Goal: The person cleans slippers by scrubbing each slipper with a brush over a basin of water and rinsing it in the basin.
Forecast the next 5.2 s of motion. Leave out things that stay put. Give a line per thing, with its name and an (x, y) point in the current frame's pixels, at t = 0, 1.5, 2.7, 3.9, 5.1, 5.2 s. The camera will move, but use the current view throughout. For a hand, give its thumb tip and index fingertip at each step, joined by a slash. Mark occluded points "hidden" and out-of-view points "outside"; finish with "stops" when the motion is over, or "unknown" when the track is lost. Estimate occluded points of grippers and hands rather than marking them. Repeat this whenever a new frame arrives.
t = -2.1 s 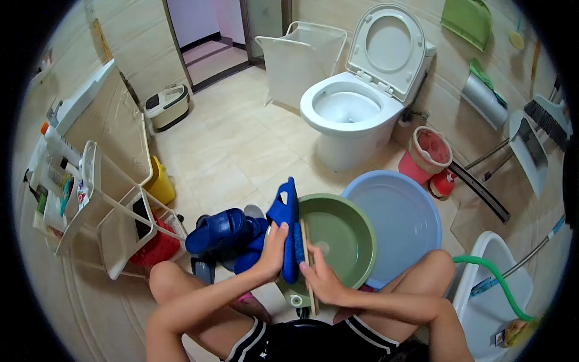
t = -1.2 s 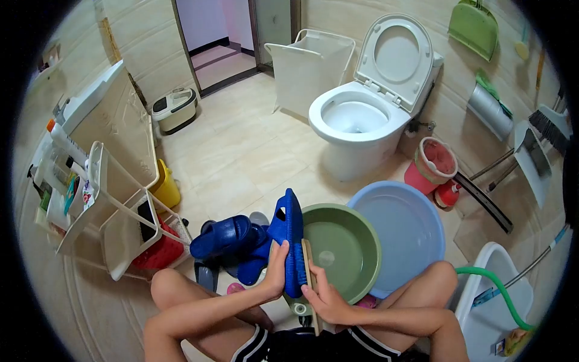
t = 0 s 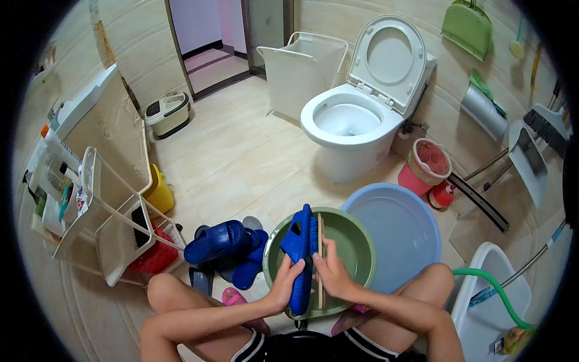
blue slipper: (300, 257) (283, 248) (282, 241) (293, 256) (283, 259) (283, 259)
wooden scrub brush with blue bristles: (318, 255) (303, 284) (304, 270) (313, 241) (314, 239) (312, 243)
left hand: (303, 260)/(303, 247) (285, 250)/(285, 236) (282, 238)/(279, 222) (281, 242)/(307, 249) (262, 250)/(294, 252) (264, 250)/(295, 254)
right hand: (315, 256)/(319, 241) (301, 285)/(306, 262) (301, 271)/(304, 248) (312, 260)/(312, 231) (311, 256)/(326, 246) (311, 256)/(327, 247)

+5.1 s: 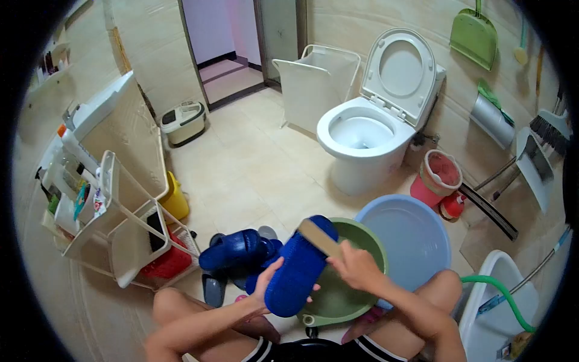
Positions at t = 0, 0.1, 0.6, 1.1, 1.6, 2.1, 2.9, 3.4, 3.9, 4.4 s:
blue slipper: (300, 266) (301, 266) (300, 259) (303, 254) (297, 254) (297, 255) (302, 262) (297, 261) (307, 268) (308, 267)
wooden scrub brush with blue bristles: (331, 247) (328, 251) (324, 256) (314, 281) (312, 278) (312, 276) (324, 255) (318, 274) (328, 261) (338, 242)
left hand: (281, 257)/(312, 259) (283, 257)/(312, 262) (284, 248)/(311, 256) (282, 247)/(304, 254) (281, 247)/(302, 251) (278, 249)/(302, 255) (285, 253)/(312, 258) (283, 250)/(296, 247) (296, 259)/(321, 264) (294, 257)/(321, 264)
right hand: (328, 264)/(342, 254) (327, 264)/(343, 255) (320, 270)/(336, 266) (312, 291)/(327, 281) (311, 292)/(323, 284) (313, 287)/(325, 278) (323, 270)/(335, 266) (318, 289)/(329, 281) (329, 274)/(339, 268) (333, 256)/(345, 253)

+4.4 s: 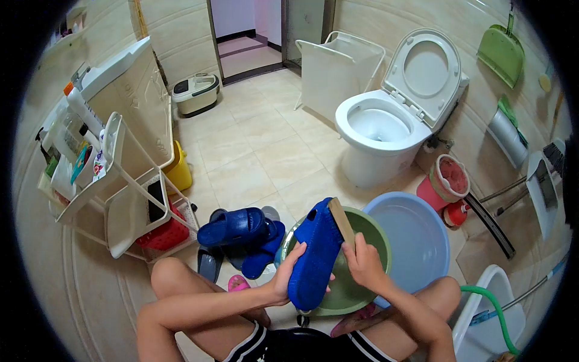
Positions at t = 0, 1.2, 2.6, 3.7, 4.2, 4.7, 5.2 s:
blue slipper: (316, 254) (319, 243) (317, 252) (312, 245) (315, 242) (319, 245) (317, 249)
wooden scrub brush with blue bristles: (347, 233) (332, 256) (349, 232) (324, 261) (329, 260) (331, 259) (343, 245)
left hand: (303, 242)/(329, 253) (295, 233)/(324, 242) (303, 238)/(332, 249) (292, 235)/(322, 244) (292, 232)/(322, 242) (295, 235)/(326, 242) (298, 234)/(331, 246)
right hand: (342, 246)/(353, 245) (330, 271)/(345, 263) (345, 244)/(356, 240) (322, 275)/(336, 266) (328, 272)/(340, 265) (330, 274)/(344, 265) (342, 258)/(357, 251)

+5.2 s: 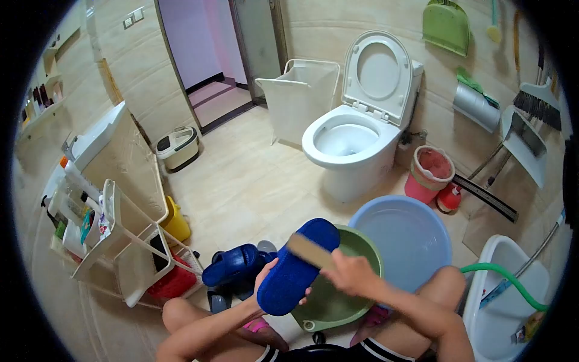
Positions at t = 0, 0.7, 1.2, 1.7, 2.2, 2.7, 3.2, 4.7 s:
wooden scrub brush with blue bristles: (322, 259) (308, 276) (307, 284) (315, 272) (330, 249) (331, 249) (318, 254) (338, 238)
left hand: (278, 258)/(309, 262) (271, 254)/(299, 257) (265, 257)/(295, 260) (274, 258)/(305, 265) (281, 258)/(313, 265) (275, 258)/(308, 266) (269, 256)/(304, 265) (277, 260)/(310, 268)
right hand: (323, 271)/(337, 262) (310, 291)/(325, 280) (305, 297)/(321, 286) (316, 285)/(331, 274) (328, 263)/(341, 256) (329, 261)/(344, 255) (318, 263)/(332, 262) (338, 246)/(352, 244)

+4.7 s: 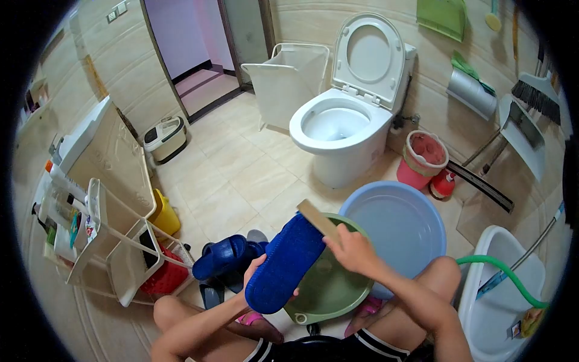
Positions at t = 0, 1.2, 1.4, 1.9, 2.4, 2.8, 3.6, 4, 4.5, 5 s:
blue slipper: (285, 262) (282, 262) (283, 261) (279, 252) (274, 252) (271, 256) (284, 263) (285, 269) (298, 270) (316, 261)
wooden scrub brush with blue bristles: (328, 229) (313, 253) (319, 241) (299, 266) (302, 259) (308, 266) (304, 260) (310, 246) (341, 203) (351, 206)
left hand: (265, 254)/(299, 262) (260, 253)/(295, 256) (264, 253)/(299, 257) (257, 245)/(291, 251) (252, 244)/(284, 248) (255, 251)/(285, 252) (265, 249)/(294, 255) (276, 260)/(296, 266) (300, 291)/(296, 269) (313, 280)/(312, 260)
right hand: (328, 238)/(344, 235) (311, 266)/(326, 258) (318, 254)/(332, 249) (300, 278)/(315, 270) (302, 273)/(318, 266) (307, 278)/(322, 270) (304, 273)/(319, 266) (309, 258)/(326, 250) (342, 219)/(352, 216) (352, 223)/(365, 216)

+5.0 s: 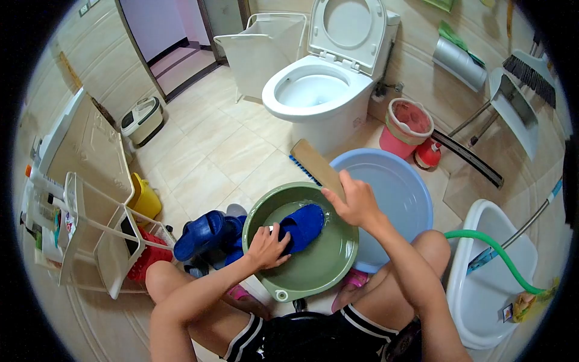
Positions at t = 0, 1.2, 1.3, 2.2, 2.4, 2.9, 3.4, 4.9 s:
blue slipper: (293, 234) (298, 235) (298, 236) (300, 235) (300, 234) (302, 233) (300, 242) (308, 222)
wooden scrub brush with blue bristles: (324, 174) (324, 161) (324, 161) (324, 163) (328, 160) (329, 172) (329, 175) (295, 187)
left hand: (291, 255)/(289, 233) (297, 235)/(297, 232) (298, 235)/(297, 233) (299, 238)/(296, 238) (296, 231)/(294, 229) (286, 225)/(282, 224) (285, 233)/(278, 235) (295, 214)/(285, 215)
right hand: (325, 192)/(340, 184) (325, 180)/(342, 176) (326, 180)/(343, 175) (327, 182)/(342, 175) (330, 178)/(346, 172) (330, 185)/(347, 182) (331, 190)/(347, 186) (310, 206)/(309, 193)

